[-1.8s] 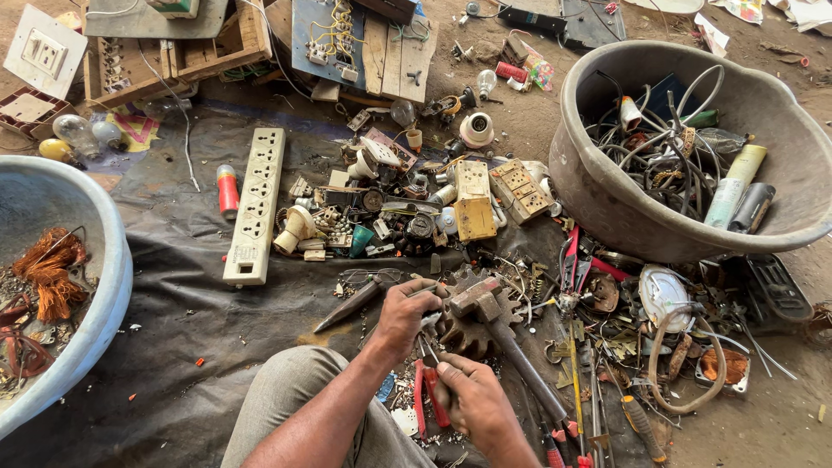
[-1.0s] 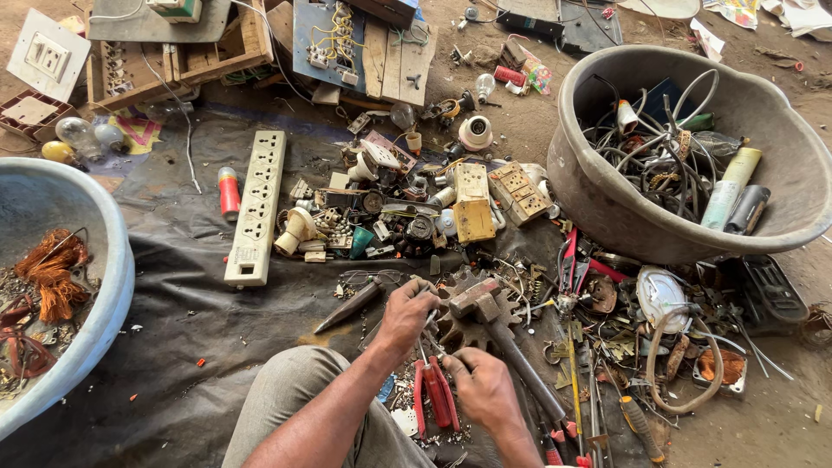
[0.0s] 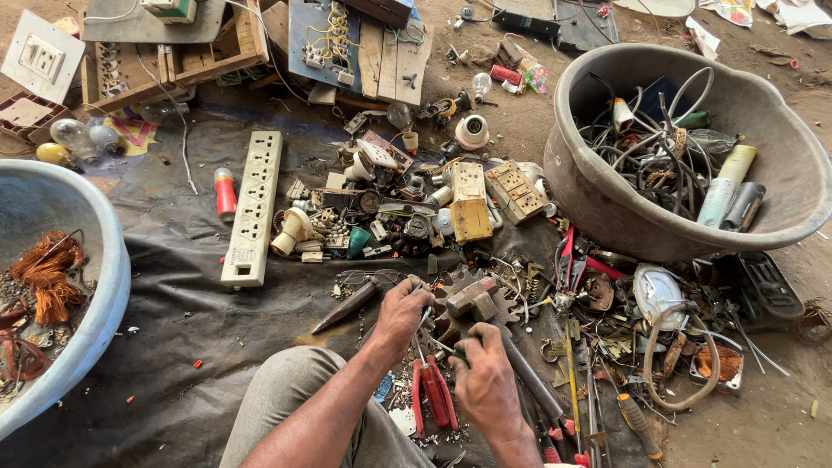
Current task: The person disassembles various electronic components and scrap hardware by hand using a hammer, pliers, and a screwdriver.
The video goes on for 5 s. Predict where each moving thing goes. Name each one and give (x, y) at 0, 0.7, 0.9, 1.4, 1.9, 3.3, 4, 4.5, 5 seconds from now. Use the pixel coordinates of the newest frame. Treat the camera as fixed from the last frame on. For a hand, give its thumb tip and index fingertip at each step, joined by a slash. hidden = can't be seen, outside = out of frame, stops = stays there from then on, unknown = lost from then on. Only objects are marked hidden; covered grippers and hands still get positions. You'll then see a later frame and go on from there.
small dark rotary switch component: (425, 312) (429, 315) (423, 313) (436, 325) stops
green-handled screwdriver: (455, 352) (448, 350) (466, 351) (462, 331) stops
right hand: (453, 355)/(458, 348) (445, 356)/(460, 338) (458, 350)/(460, 347) (442, 343)/(437, 344) stops

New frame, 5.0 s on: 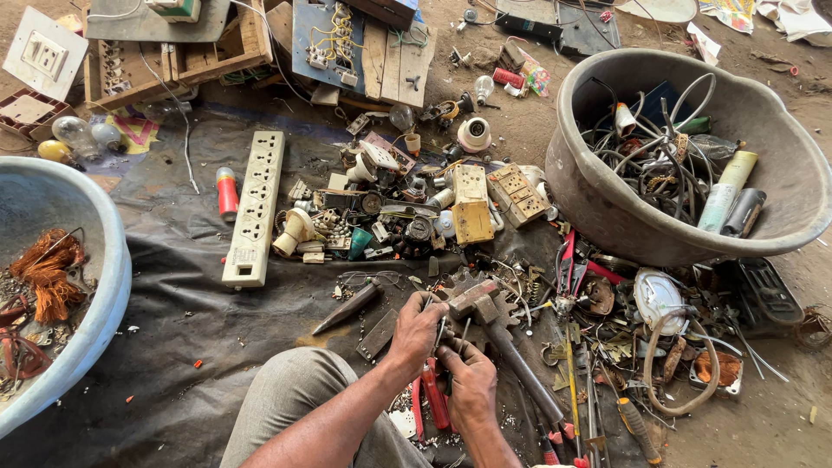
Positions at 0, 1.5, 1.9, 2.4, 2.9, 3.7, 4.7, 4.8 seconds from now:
left hand: (444, 305)/(441, 305) (445, 306)/(442, 305) (445, 306)/(442, 304) (445, 307)/(442, 304) (445, 307)/(442, 305) (443, 307)/(440, 304) (449, 310)/(448, 324) (447, 308)/(447, 321)

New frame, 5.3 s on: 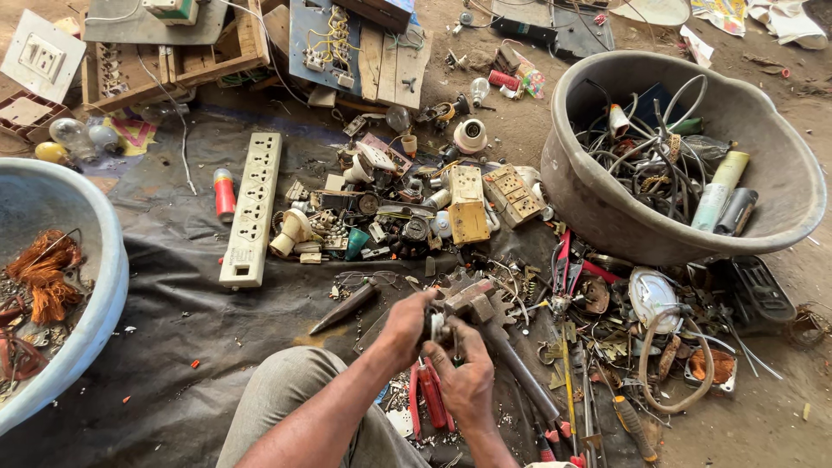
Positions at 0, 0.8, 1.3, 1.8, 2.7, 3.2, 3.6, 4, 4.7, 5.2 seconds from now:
small dark rotary switch component: (435, 325) (444, 328) (431, 321) (428, 323) (412, 302) (409, 290) (415, 292) (418, 292) (412, 280) (411, 280)
green-handled screwdriver: (455, 347) (472, 339) (487, 338) (470, 332) (424, 386) (399, 415) stops
red-handled pliers: (420, 387) (420, 387) (420, 387) (420, 387) (417, 385) (430, 359) (415, 369) (403, 367) stops
red-handled screwdriver: (433, 403) (433, 403) (433, 403) (433, 403) (433, 403) (451, 364) (429, 377) (410, 408) (453, 430) (453, 430)
left hand: (429, 290)/(439, 304) (444, 302)/(436, 315) (425, 284)/(445, 292) (424, 283)/(446, 287) (397, 262)/(426, 272) (381, 254)/(415, 266) (404, 262)/(416, 263) (411, 266)/(403, 279) (393, 261)/(405, 254) (395, 261)/(402, 253)
right hand: (431, 346)/(448, 320) (448, 342)/(444, 326) (470, 344)/(476, 317) (456, 354)/(458, 335) (444, 407)/(450, 382) (452, 388)/(454, 384) (427, 396)/(426, 385) (429, 403)/(435, 388) (437, 377)/(440, 368) (435, 417)/(444, 414)

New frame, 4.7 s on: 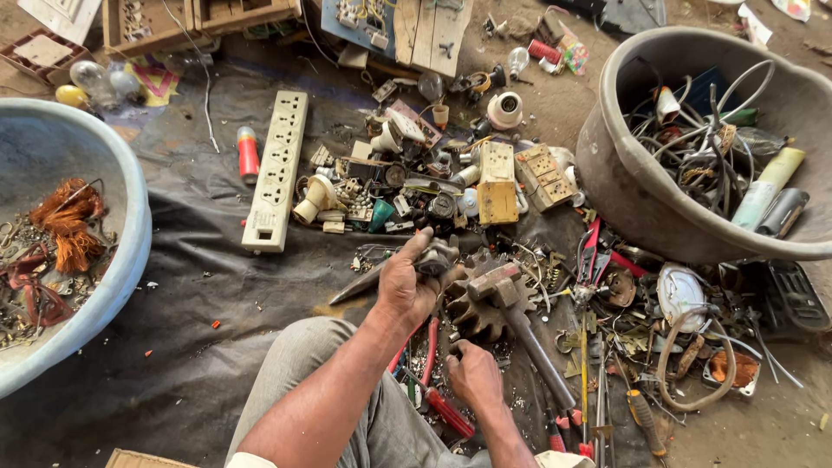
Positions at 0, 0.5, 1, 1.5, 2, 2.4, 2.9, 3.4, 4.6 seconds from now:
small dark rotary switch component: (435, 259) (435, 259) (435, 274) (435, 270) (434, 278) (444, 295) (447, 296) (449, 300) (455, 303)
green-handled screwdriver: (412, 390) (412, 390) (427, 375) (445, 357) (465, 337) (468, 332) (467, 332) (477, 349) (473, 341)
left hand: (419, 238)/(430, 232) (420, 239)/(427, 230) (424, 239)/(428, 243) (419, 232)/(436, 246) (434, 251)/(436, 251) (446, 264)/(454, 265) (449, 265)/(454, 265) (453, 269)/(458, 264) (455, 281)/(456, 280)
right hand: (450, 357)/(454, 349) (445, 396)/(453, 394) (431, 389)/(437, 380) (406, 392)/(417, 382) (474, 353)/(456, 338) (473, 342)/(459, 323) (472, 340)/(458, 323) (481, 340)/(462, 325) (470, 345)/(468, 321)

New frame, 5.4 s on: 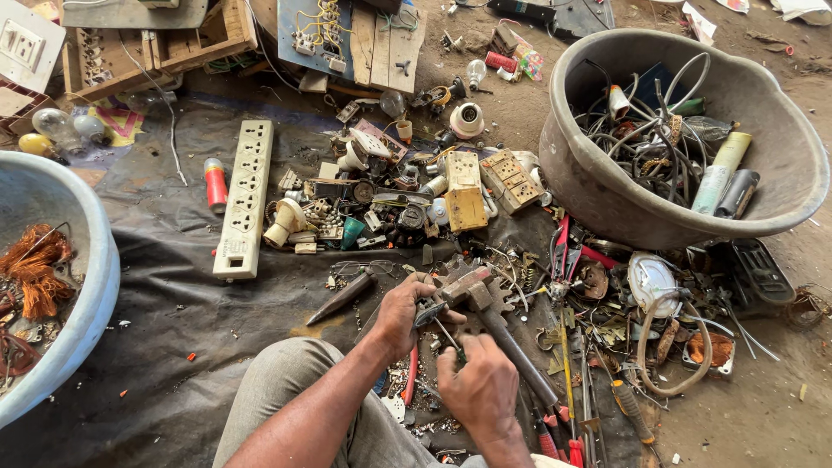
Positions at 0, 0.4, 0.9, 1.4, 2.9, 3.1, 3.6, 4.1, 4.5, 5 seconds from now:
green-handled screwdriver: (455, 346) (453, 343) (452, 339) (452, 337) hidden hidden hidden hidden hidden (477, 339)
left hand: (428, 288)/(432, 287) (429, 287)/(430, 283) (429, 287)/(430, 283) (431, 291)/(432, 286) (433, 290)/(443, 290) stops
right hand: (454, 348)/(463, 334) (451, 350)/(458, 342) (452, 345)/(459, 342) (452, 341)/(456, 334) (449, 328)/(452, 324) (447, 327)/(449, 326) (447, 331)/(447, 324) (449, 332)/(454, 324) (450, 333)/(452, 324) (452, 328)/(446, 331)

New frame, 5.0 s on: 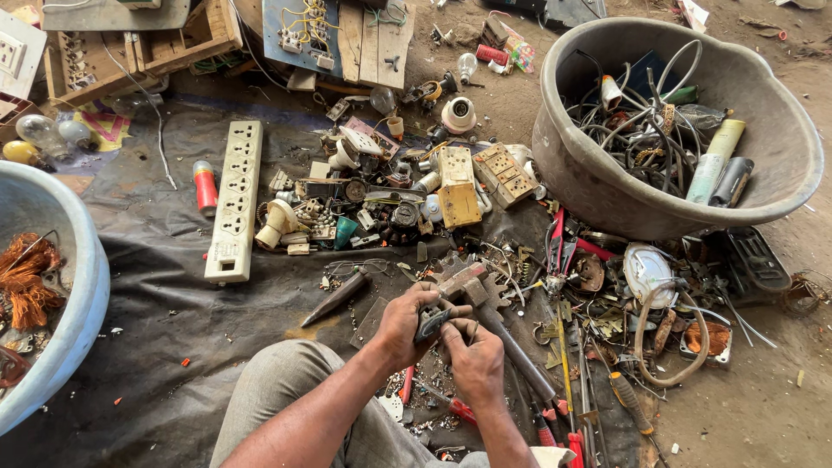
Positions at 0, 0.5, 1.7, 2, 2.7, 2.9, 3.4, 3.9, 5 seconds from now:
small dark rotary switch component: (432, 324) (433, 324) (437, 325) (436, 325) (424, 309) (434, 317) (438, 318) (400, 290) (389, 288)
green-handled screwdriver: (472, 335) (474, 334) (456, 366) (456, 368) (469, 371) (446, 343) (451, 338) hidden hidden
left hand: (430, 294)/(437, 294) (431, 295)/(437, 290) (435, 298)/(440, 294) (435, 299)/(440, 295) (428, 285)/(426, 278) (439, 295)/(434, 287) (437, 299)/(429, 290) (394, 258)/(411, 266) (396, 266)/(400, 250)
right hand: (446, 326)/(440, 328) (448, 324)/(442, 328) (452, 326)/(451, 325) (450, 326)/(449, 324) (458, 339)/(454, 323) (435, 332)/(440, 320) (438, 327)/(445, 321) (430, 375)/(437, 369) (433, 431)/(411, 394)

